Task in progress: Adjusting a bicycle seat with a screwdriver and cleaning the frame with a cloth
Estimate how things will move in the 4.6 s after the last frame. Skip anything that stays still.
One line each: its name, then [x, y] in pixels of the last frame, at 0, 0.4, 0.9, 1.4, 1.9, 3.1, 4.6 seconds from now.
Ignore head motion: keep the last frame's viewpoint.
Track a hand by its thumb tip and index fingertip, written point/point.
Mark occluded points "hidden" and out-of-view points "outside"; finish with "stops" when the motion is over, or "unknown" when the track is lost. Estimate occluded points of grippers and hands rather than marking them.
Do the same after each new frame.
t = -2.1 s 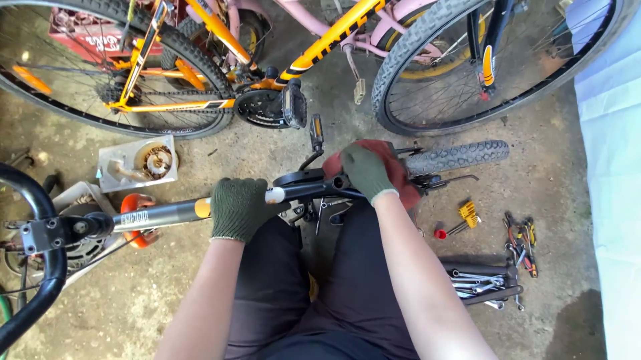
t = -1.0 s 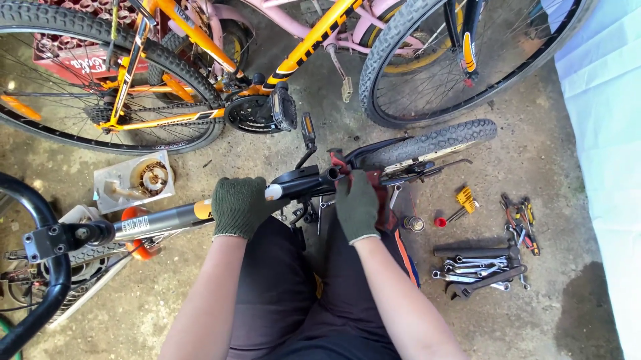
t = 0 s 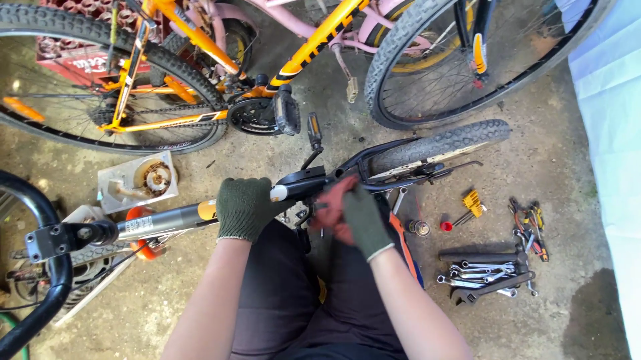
red cleaning cloth: [335, 208] [361, 177] [371, 183] [375, 182] [320, 168] [322, 181] [377, 141]
left hand: [275, 199]/[263, 196] [276, 200]/[266, 196] [270, 199]/[264, 197] [272, 194]/[266, 194] [280, 195]/[271, 193] [287, 200]/[275, 190] [261, 208]/[238, 205]
right hand: [347, 187]/[344, 168] [367, 164]/[370, 152] [313, 172]/[330, 169] [327, 165]/[333, 169] [328, 160]/[328, 152] [333, 152]/[336, 147] [415, 102]/[416, 97]

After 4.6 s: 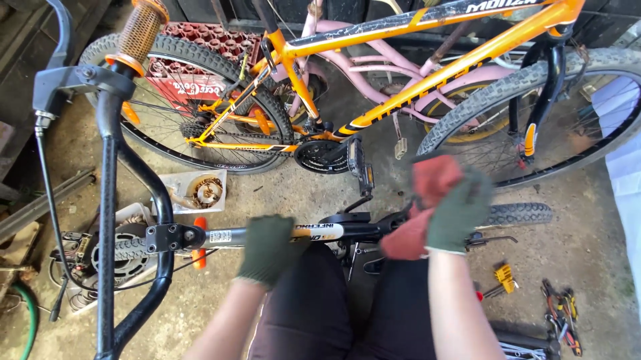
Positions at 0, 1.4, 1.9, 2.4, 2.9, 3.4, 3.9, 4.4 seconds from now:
red cleaning cloth: [426, 200] [340, 229] [313, 225] [323, 224] [339, 231] [339, 229] [320, 221] [317, 220]
black BMX bicycle: [325, 232] [312, 231] [313, 233] [315, 231] [312, 231] stops
left hand: [311, 241]/[290, 234] [274, 220]/[261, 226] [275, 222]/[264, 225] [277, 222]/[269, 222] [278, 222]/[271, 220] [278, 222]/[273, 217] [279, 220]/[275, 214] [277, 219]/[273, 212]
right hand: [466, 173]/[466, 169] [340, 226]/[344, 211] [298, 236]/[303, 224] [310, 223]/[320, 220] [343, 221]/[349, 215] [335, 228]/[341, 223] [304, 231]/[308, 217] [297, 231]/[301, 227]

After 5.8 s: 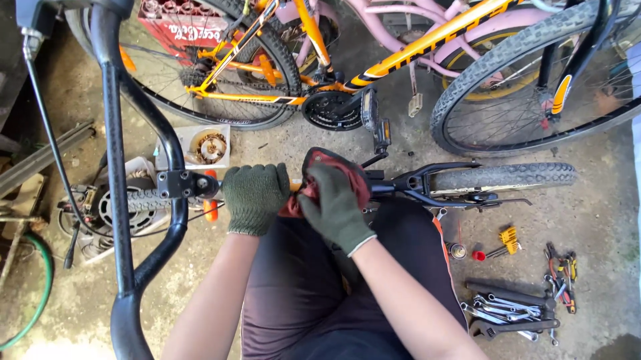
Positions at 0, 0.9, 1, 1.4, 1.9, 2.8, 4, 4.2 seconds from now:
red cleaning cloth: [325, 178] [333, 188] [312, 191] [311, 193] [302, 190] [285, 191] [298, 185] [342, 187]
left hand: [295, 171]/[296, 161] [227, 208]/[197, 200] [226, 189]/[205, 181] [229, 174]/[219, 179] [229, 191]/[220, 179] [229, 186]/[223, 188] [232, 190]/[224, 200] [235, 189]/[226, 202]
right hand: [300, 195]/[309, 171] [326, 183]/[333, 178] [294, 188]/[300, 178] [299, 194]/[301, 182] [278, 187]/[286, 180] [280, 171]/[292, 182] [281, 211]/[278, 184] [333, 202]/[331, 176]

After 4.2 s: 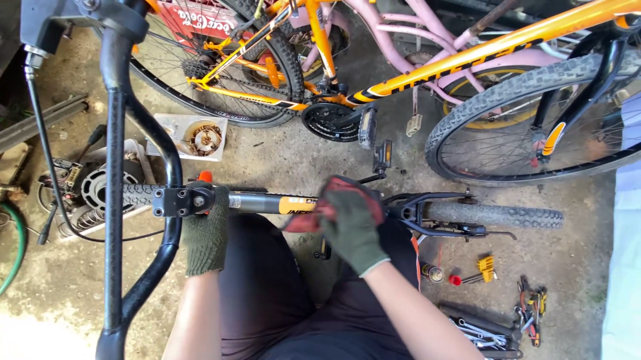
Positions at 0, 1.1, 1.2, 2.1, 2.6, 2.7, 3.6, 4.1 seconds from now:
red cleaning cloth: [335, 203] [334, 205] [301, 205] [298, 204] [357, 200] [357, 200] [350, 206] [276, 206]
left hand: [228, 188]/[217, 200] [228, 187]/[217, 191] [229, 185]/[221, 195] [231, 182]/[219, 186] [229, 170]/[216, 173] [229, 171]/[216, 175] [228, 182]/[218, 186] [223, 189]/[215, 175]
right hand: [324, 216]/[326, 191] [333, 184]/[343, 197] [293, 183]/[303, 196] [288, 178]/[297, 190] [349, 203]/[357, 196] [346, 209]/[363, 192] [340, 206]/[348, 191] [258, 177]/[273, 192]

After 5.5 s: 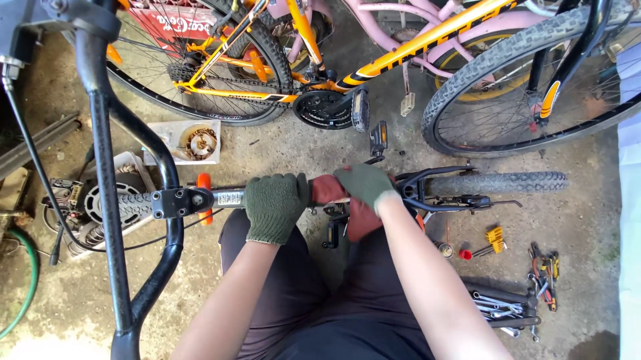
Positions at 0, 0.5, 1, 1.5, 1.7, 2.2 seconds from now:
red cleaning cloth: [346, 200] [342, 188] [344, 194] [339, 184] [351, 196] [350, 202]
right hand: [341, 179]/[347, 183] [316, 184]/[323, 177] [342, 176]/[349, 176] [320, 209]/[324, 183] [351, 202]/[357, 177] [330, 172]/[339, 181]

